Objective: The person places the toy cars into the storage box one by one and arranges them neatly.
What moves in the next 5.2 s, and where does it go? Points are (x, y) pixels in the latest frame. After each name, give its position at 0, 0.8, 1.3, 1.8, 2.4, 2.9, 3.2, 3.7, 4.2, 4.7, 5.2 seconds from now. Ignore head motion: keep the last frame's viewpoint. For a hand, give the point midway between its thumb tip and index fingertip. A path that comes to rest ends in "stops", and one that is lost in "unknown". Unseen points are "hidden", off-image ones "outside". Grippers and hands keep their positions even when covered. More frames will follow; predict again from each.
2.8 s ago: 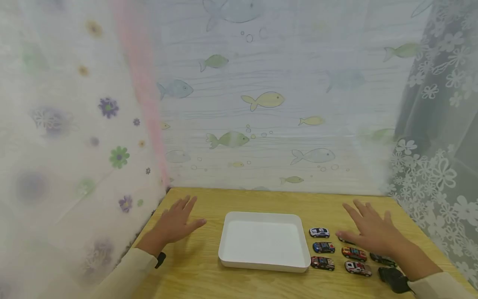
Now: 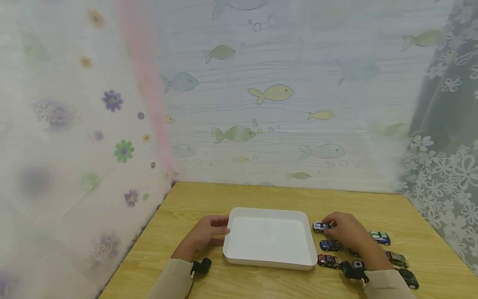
white and blue toy car: (323, 227) (315, 216) (304, 211) (293, 209) (275, 211) (263, 215) (257, 216) (249, 222) (247, 224) stops
right hand: (321, 228) (314, 218) (303, 213) (293, 211) (274, 213) (261, 217) (255, 217) (249, 223) stops

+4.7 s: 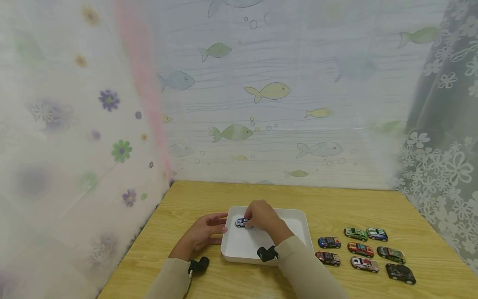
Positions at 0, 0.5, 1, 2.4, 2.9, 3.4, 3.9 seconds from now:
right hand: (243, 224) (245, 221) (253, 220) (316, 232) (325, 237) (326, 243) (327, 244)

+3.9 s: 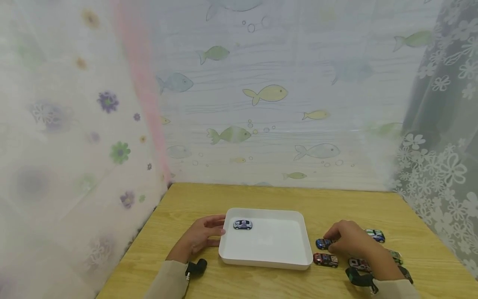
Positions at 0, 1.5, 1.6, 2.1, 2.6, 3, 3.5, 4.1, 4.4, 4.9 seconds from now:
dark blue toy car: (326, 243) (324, 236) (324, 235) (316, 230) (300, 225) (290, 224) (280, 222) (269, 223) (263, 223) (253, 228)
right hand: (324, 245) (321, 240) (321, 239) (313, 233) (298, 228) (288, 227) (279, 225) (268, 226) (262, 227) (253, 230)

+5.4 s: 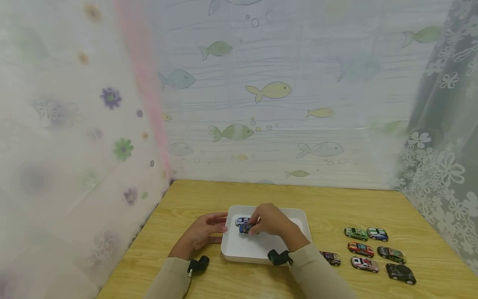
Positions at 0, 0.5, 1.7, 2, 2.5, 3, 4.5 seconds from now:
right hand: (247, 230) (242, 230) (242, 233) (242, 233) (247, 231) (262, 228) (314, 239)

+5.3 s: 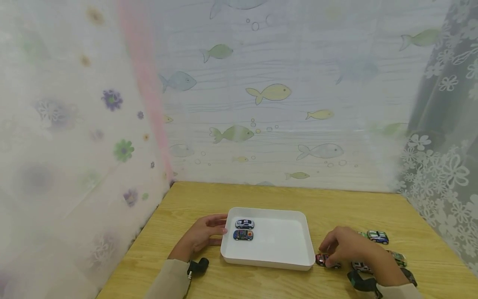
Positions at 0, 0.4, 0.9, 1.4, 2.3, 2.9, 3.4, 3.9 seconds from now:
red and black toy car: (327, 261) (327, 261) (327, 261) (327, 260) (327, 257) (328, 249) (317, 235) (301, 225)
right hand: (321, 258) (320, 258) (321, 259) (322, 258) (322, 256) (322, 250) (311, 236) (296, 225)

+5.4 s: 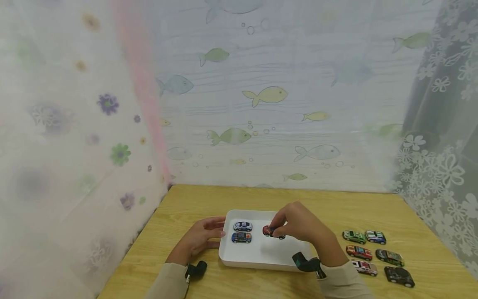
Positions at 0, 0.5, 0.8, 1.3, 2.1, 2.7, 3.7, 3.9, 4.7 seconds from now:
red and black toy car: (273, 232) (268, 236) (264, 237) (259, 241) (253, 246) (246, 249) (241, 252) stops
right hand: (270, 233) (264, 237) (260, 238) (255, 241) (248, 246) (240, 248) (236, 250) (236, 250) (248, 239)

